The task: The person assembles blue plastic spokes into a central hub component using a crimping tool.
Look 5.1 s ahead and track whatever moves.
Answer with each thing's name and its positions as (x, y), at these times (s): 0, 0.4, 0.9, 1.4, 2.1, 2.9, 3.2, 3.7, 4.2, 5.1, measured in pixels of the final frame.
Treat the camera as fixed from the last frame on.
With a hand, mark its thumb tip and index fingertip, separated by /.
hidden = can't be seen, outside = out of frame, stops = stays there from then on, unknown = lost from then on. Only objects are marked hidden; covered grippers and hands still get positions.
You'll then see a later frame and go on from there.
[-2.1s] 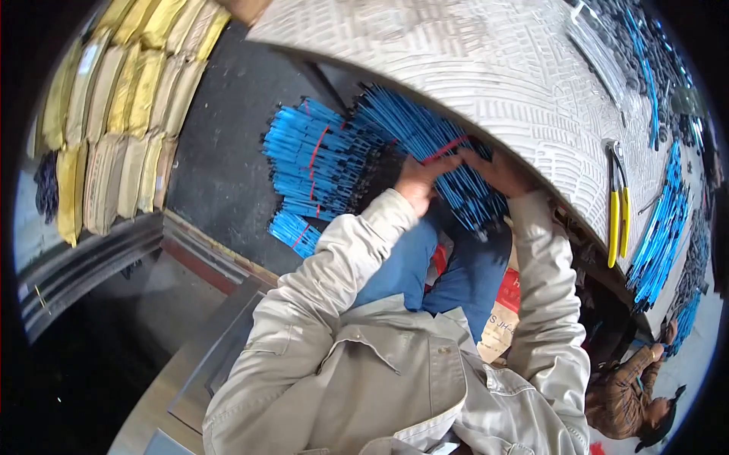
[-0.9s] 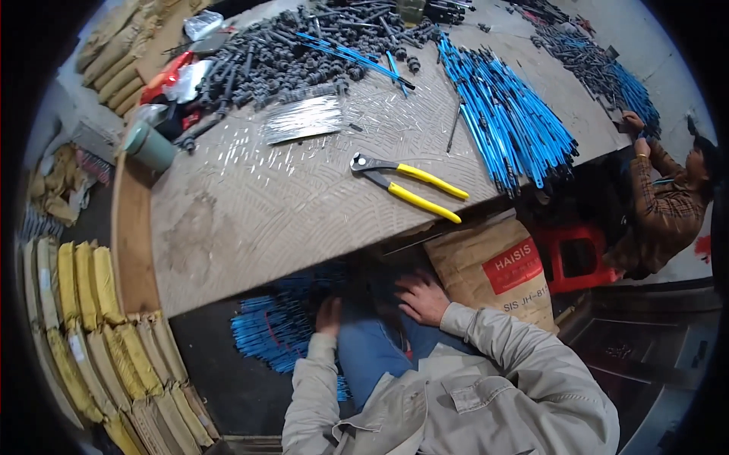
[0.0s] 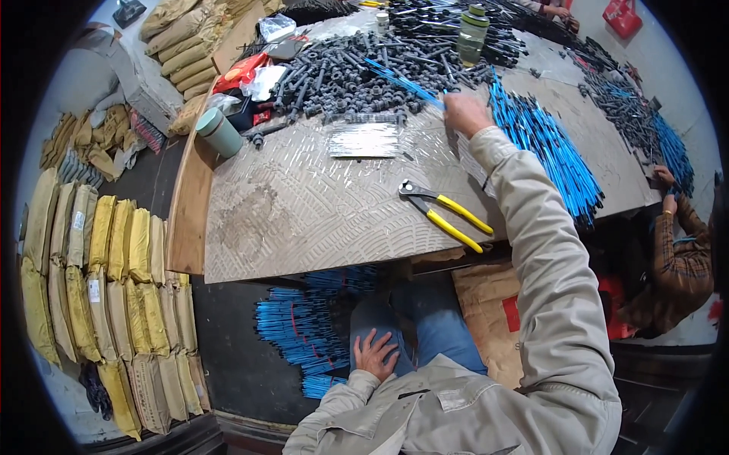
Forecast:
long jointed blue spoke: (408, 85) (382, 56) (393, 77) stops
folded blue spoke: (451, 114) (451, 114) (441, 105) (399, 89) (376, 55) hidden hidden hidden hidden hidden
fan-shaped bunch of blue spokes: hidden hidden hidden hidden hidden (508, 143) (501, 135) (484, 123) (482, 93) (385, 280)
right hand: (446, 111)/(452, 106) (428, 71)/(432, 68) (441, 119)/(452, 114) (428, 103)/(432, 101) (409, 62)/(409, 61) (527, 154)/(531, 158) (500, 145)/(503, 146) (496, 126)/(495, 126) (488, 98)/(491, 96) (419, 307)/(418, 300)

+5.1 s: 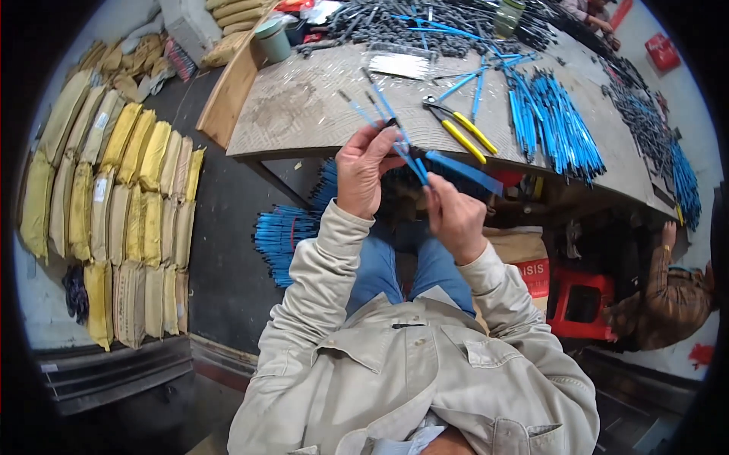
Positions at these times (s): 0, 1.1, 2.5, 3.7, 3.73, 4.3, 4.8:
fan-shaped bunch of blue spokes: (404, 148) (378, 200) (358, 159) (379, 173) (380, 173) (355, 162) (385, 216)
left hand: (388, 132)/(385, 119) (349, 157)/(355, 148) (332, 166)/(348, 169) (369, 177)/(383, 192) (370, 177)/(385, 192) (352, 149)/(371, 126) (378, 169)/(371, 167)
right hand: (428, 189)/(429, 177) (508, 119)/(499, 121) (517, 63)/(522, 63) (539, 28)/(537, 27) (541, 26)/(539, 24) (461, 200)/(451, 202) (420, 259)/(418, 255)

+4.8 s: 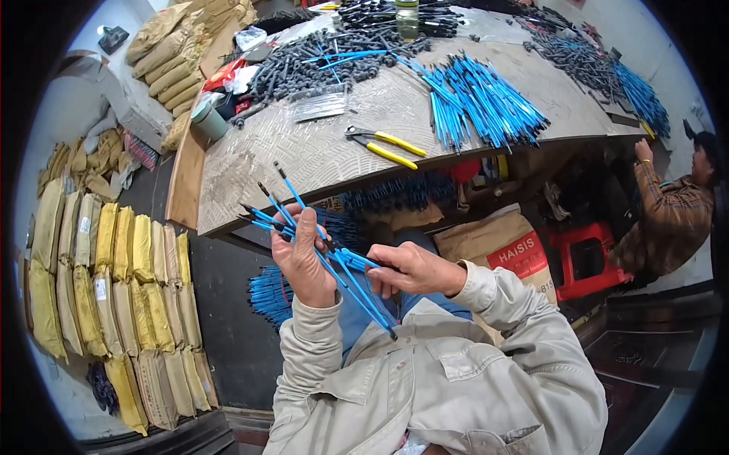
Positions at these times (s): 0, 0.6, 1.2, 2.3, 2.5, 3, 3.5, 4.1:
fan-shaped bunch of blue spokes: (325, 250) (325, 247) (348, 239) (353, 259) (367, 250) (362, 228) (354, 223) (370, 243)
left hand: (303, 213)/(300, 213) (314, 240)/(319, 226) (349, 216)/(367, 210) (336, 233)/(354, 231) (354, 224)/(373, 223) (345, 200)/(364, 197) (337, 196)/(353, 190) (338, 214)/(350, 205)
right hand: (373, 278)/(373, 275) (425, 87)/(439, 85) (483, 130)/(478, 136) (442, 94)/(453, 94) (479, 90)/(482, 89) (427, 235)/(427, 222) (422, 226)/(419, 213) (464, 101)/(473, 100)

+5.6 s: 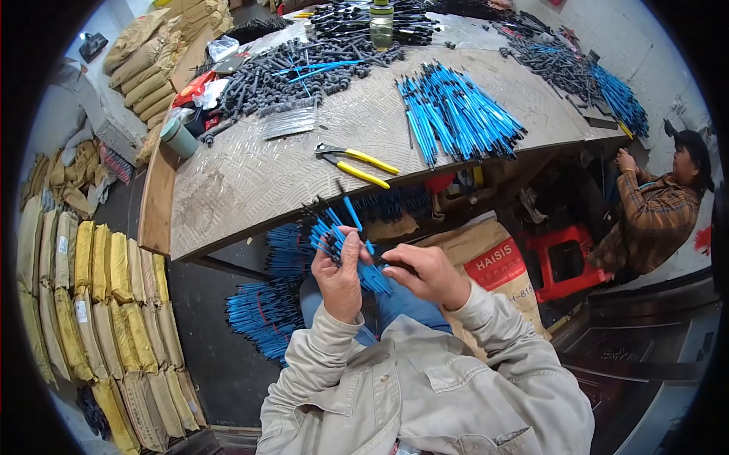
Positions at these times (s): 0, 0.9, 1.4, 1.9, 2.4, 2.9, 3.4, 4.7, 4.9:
fan-shaped bunch of blue spokes: (345, 245) (339, 264) (295, 252) (309, 269) (306, 261) (314, 281) (359, 272) (319, 255) (315, 252)
left hand: (350, 238)/(351, 228) (329, 260)/(333, 246) (289, 235)/(292, 221) (312, 239)/(319, 230) (301, 245)/(305, 234) (324, 283)/(321, 261) (383, 285)/(382, 266) (347, 271)/(352, 245) (331, 257)/(335, 226)
right hand: (391, 266)/(393, 256) (425, 82)/(433, 78) (450, 201)/(466, 189) (391, 228)/(399, 207) (351, 251)/(345, 237) (359, 277)/(354, 260) (365, 274)/(357, 264) (382, 287)/(330, 304) (385, 300)/(334, 321)

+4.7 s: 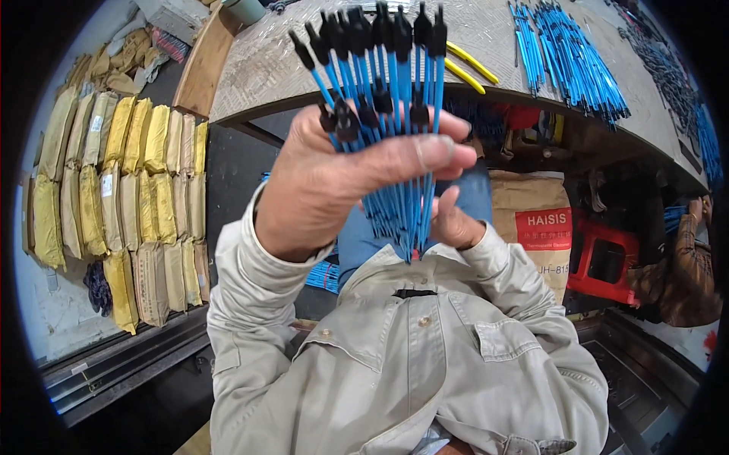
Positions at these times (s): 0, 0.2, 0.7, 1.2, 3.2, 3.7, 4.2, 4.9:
fan-shaped bunch of blue spokes: (390, 131) (386, 125) (370, 201) (378, 75) (379, 66) stops
left hand: (440, 145)/(447, 121) (428, 116)/(434, 88) (352, 194)/(404, 176) (400, 103)/(408, 88) (390, 70)/(400, 65) (392, 71)/(401, 64) (391, 70)/(400, 63) (383, 65)/(399, 68)
right hand: (447, 195)/(377, 198) (446, 211)/(376, 219) (467, 96)/(368, 94) (399, 5)/outside (431, 48)/(416, 26) (418, 50)/(409, 32) (417, 49)/(407, 29) (417, 47)/(402, 29)

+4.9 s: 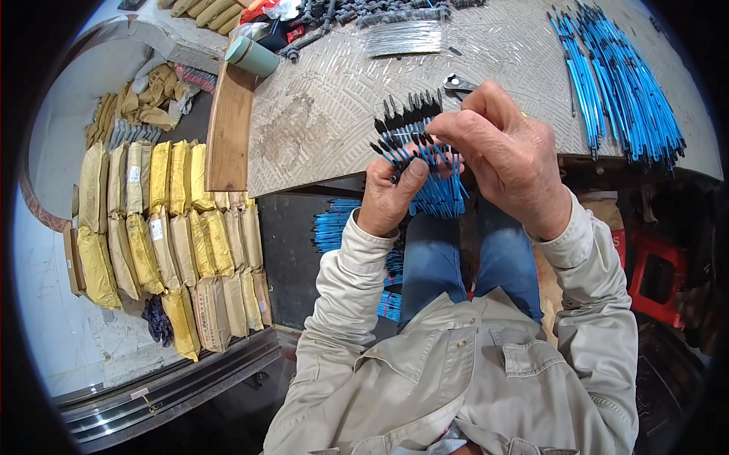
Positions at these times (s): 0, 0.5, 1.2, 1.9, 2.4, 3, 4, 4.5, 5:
thin metal wire: (410, 136) (410, 141) (407, 148) (409, 150) (409, 151) (418, 156) (408, 144) stops
thin metal wire: hidden hidden hidden hidden hidden (401, 34) (438, 109) (432, 102) (427, 103)
left hand: (424, 163)/(443, 152) (418, 163)/(442, 155) (421, 170)/(440, 164) (428, 180)/(443, 172) (444, 185)/(447, 168) (453, 182)/(455, 165) (445, 172)/(444, 170) stops
right hand: (461, 138)/(440, 124) (460, 143)/(441, 128) (446, 150)/(444, 135) (452, 150)/(445, 136) (455, 156)/(428, 135) (401, 29)/(399, 24) (475, 114)/(453, 100) (471, 104)/(444, 90) (474, 105)/(442, 91)

